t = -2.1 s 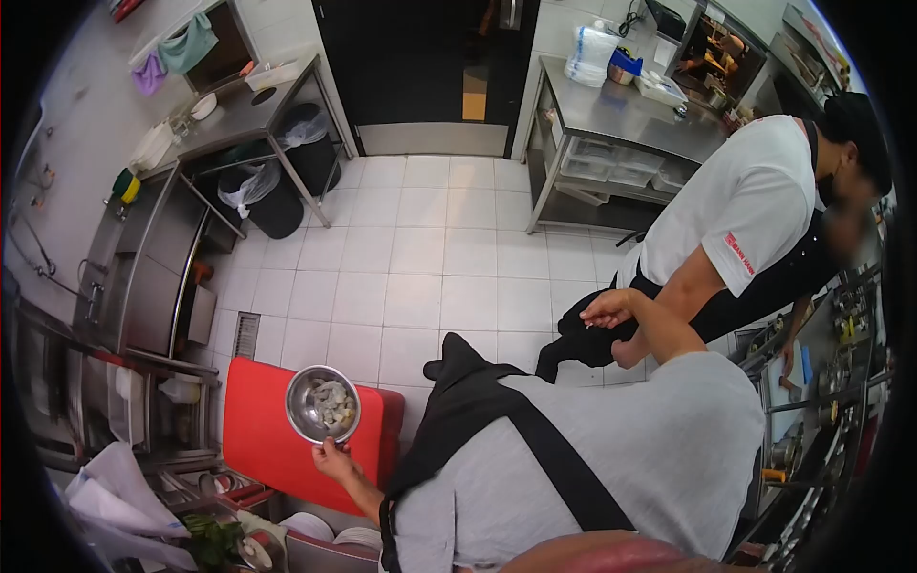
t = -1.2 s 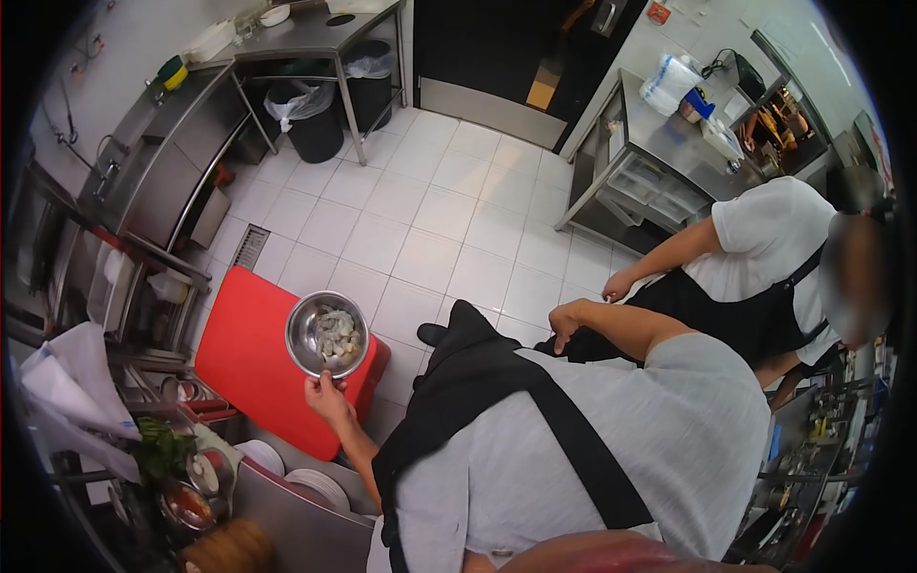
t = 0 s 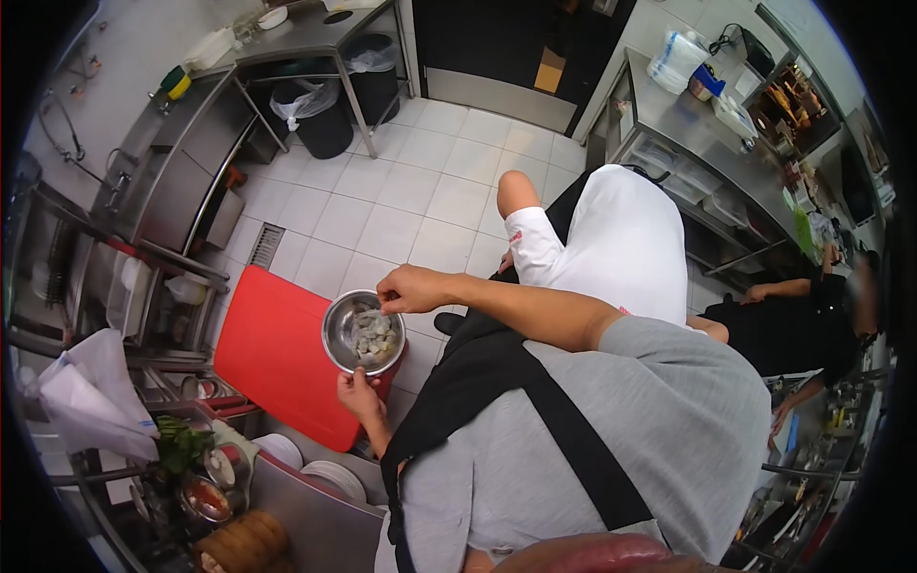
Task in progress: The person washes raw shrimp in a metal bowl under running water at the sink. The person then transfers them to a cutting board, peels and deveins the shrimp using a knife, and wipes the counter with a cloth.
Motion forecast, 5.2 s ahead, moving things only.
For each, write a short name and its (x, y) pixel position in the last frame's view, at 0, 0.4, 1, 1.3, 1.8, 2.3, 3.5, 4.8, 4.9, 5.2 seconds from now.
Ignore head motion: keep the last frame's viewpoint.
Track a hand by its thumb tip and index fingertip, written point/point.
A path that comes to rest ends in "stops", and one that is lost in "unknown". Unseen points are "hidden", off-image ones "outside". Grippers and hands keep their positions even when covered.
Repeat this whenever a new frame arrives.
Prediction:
small metal bowl of shrimp: (362, 332) (362, 333) (360, 331) (369, 301) (350, 197) (269, 166) (170, 116) (177, 122) stops
left hand: (357, 366)/(357, 371) (355, 366)/(356, 372) (353, 362)/(353, 369) (361, 333)/(361, 332) (336, 222)/(334, 225) (263, 185)/(262, 188) (168, 124)/(169, 124) (173, 130)/(173, 133) (170, 130)/(169, 133) (166, 126)/(161, 129)
right hand: (383, 314)/(390, 307) (382, 321)/(386, 311) (379, 321)/(381, 312) (384, 306)/(362, 288) (342, 200)/(328, 187) (257, 130)/(252, 131) (164, 109)/(162, 108) (167, 126)/(169, 128) (168, 124)/(171, 125) (180, 114)/(182, 116)

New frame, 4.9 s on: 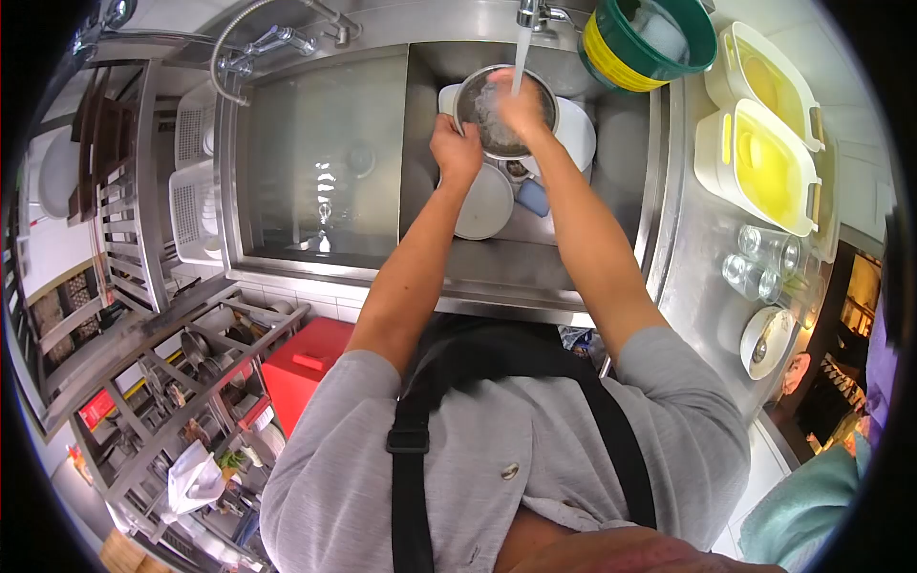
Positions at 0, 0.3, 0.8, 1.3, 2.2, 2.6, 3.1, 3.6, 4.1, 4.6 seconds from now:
small metal bowl of shrimp: (506, 112) (505, 112) (517, 105) (517, 107) (502, 118) (489, 139) (476, 141) (489, 122) (508, 116) (514, 116)
left hand: (468, 123)/(457, 128) (469, 107)/(453, 90) (519, 106)/(520, 88) (481, 123)/(480, 111) (465, 130)/(463, 125) (452, 150)/(457, 151) (447, 152)/(444, 119) (459, 125)/(450, 100) (466, 125)/(466, 116) (472, 117)/(467, 116)
right hand: (493, 82)/(498, 83) (537, 107)/(540, 100) (552, 112)/(563, 101) (507, 110)/(503, 81) (525, 67)/(520, 40) (473, 167)/(474, 135) (441, 163)/(441, 147) (452, 136)/(456, 120) (562, 23)/(564, 6) (497, 68)/(489, 83)

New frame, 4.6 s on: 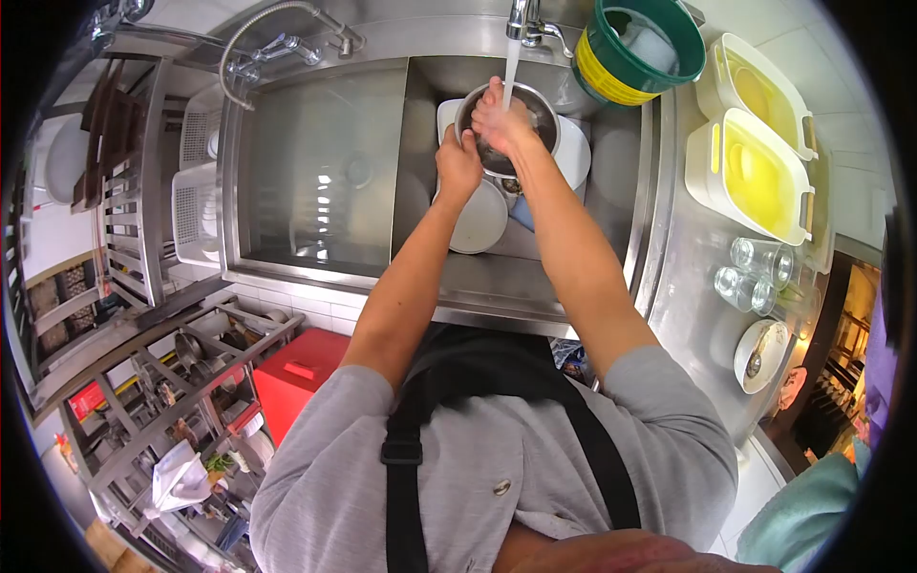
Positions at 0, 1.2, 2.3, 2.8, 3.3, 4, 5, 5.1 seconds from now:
small metal bowl of shrimp: (507, 129) (502, 114) (453, 174) (435, 163) (442, 191) (403, 244) (332, 508) (335, 514)
chrome faucet handle: (553, 32) (553, 32) (553, 29) (543, 35) (531, 43) (531, 43) hidden hidden
left hand: (466, 130)/(462, 128) (463, 105)/(437, 103) (420, 195)/(421, 189) (439, 189)/(432, 183) (500, 195)/(488, 165) (473, 254)/(462, 248) (343, 510)/(343, 507) (347, 517)/(348, 514)
right hand: (491, 82)/(483, 97) (540, 122)/(554, 108) (539, 15)/(542, 10) (434, 187)/(429, 161) (433, 197)/(433, 185) (419, 235)/(423, 225) (343, 512)/(338, 506) (344, 524)/(338, 520)

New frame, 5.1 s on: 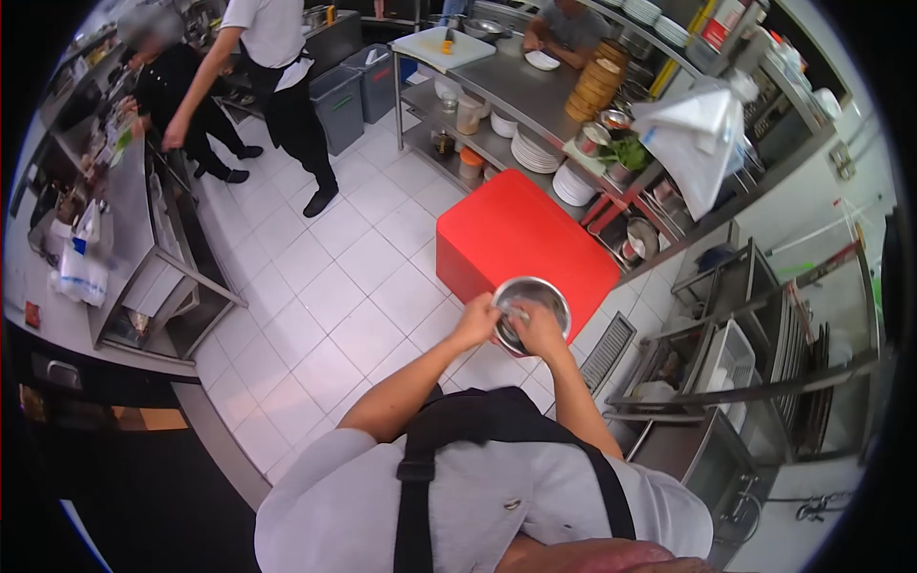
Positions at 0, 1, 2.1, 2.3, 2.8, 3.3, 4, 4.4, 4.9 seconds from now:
small metal bowl of shrimp: (530, 315) (394, 45) (425, 29) stops
chef's knife with yellow handle: (449, 39) (449, 39) (455, 41) (460, 41) (462, 44) (464, 47) (470, 50) stops
raw grey shrimp: hidden hidden hidden hidden (432, 35) (443, 23) (456, 47) stops
left hand: (499, 308)/(498, 310) (381, 58)/(378, 62) (431, 37)/(425, 33) (429, 39)/(423, 37) (433, 35)/(428, 37) (440, 21)/(442, 27) (452, 45)/(455, 44) stops
right hand: (513, 318)/(516, 305) (429, 99)/(429, 95) (456, 47)/(459, 52) (460, 48)/(462, 53) (463, 51)/(465, 55) (467, 54)/(467, 57) (470, 59)/(471, 61) stops

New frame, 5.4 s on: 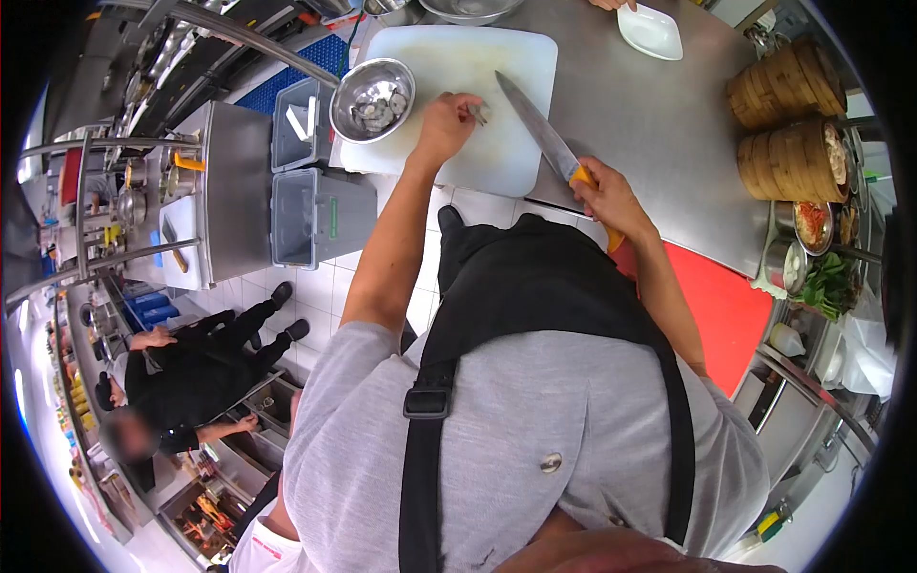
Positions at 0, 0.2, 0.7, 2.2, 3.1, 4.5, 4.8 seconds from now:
chef's knife with yellow handle: (559, 153) (559, 151) (539, 149) (532, 134) (537, 134) (552, 131) (563, 151)
left hand: (471, 115)/(479, 103) (472, 105)/(474, 96) (470, 110)/(467, 103) (475, 112)/(472, 106) (478, 109)/(473, 105) (465, 116)/(467, 107) (467, 94)/(469, 88)
right hand: (575, 182)/(573, 170) (576, 181)/(576, 165) (563, 183)/(563, 162) (556, 163)/(554, 142) (557, 164)/(555, 142) (570, 162)/(571, 141) (581, 176)/(578, 163)

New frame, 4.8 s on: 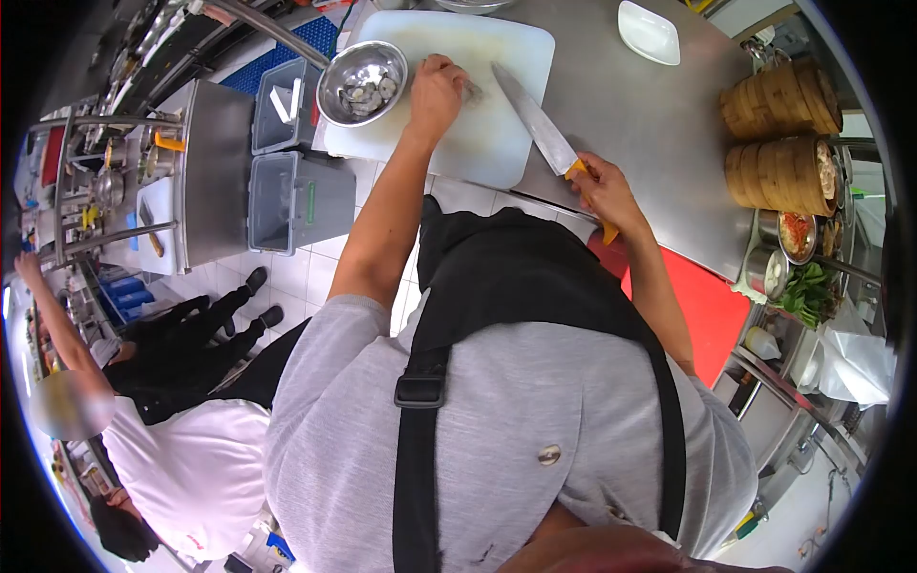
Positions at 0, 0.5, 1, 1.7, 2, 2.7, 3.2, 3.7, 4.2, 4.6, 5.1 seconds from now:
chef's knife with yellow handle: (555, 146) (542, 153) (541, 151) (547, 158) (549, 163) (579, 183) (568, 177) (567, 171) (540, 131) (540, 141) (540, 141)
raw grey shrimp: (471, 90) (498, 93) (497, 94) (499, 95) (497, 97) (506, 95) (497, 92) (491, 73) stops
raw grey shrimp: hidden hidden hidden hidden hidden hidden hidden hidden (390, 79) (416, 58) (471, 103)
left hand: (460, 83)/(463, 77) (478, 98)/(477, 94) (476, 99)/(475, 93) (471, 97)/(476, 90) (474, 98)/(477, 91) (481, 95)/(468, 93) (469, 100)/(461, 94) (383, 77)/(380, 81) (388, 82)/(380, 73) (419, 70)/(414, 51) (466, 109)/(459, 94)
right hand: (571, 172)/(568, 159) (558, 171)/(553, 146) (555, 168)/(548, 144) (566, 173)/(555, 149) (570, 180)/(559, 156) (604, 205)/(592, 177) (589, 196)/(579, 167) (590, 197)/(582, 169) (564, 161)/(563, 137) (562, 171)/(562, 148) (564, 173)/(562, 150)

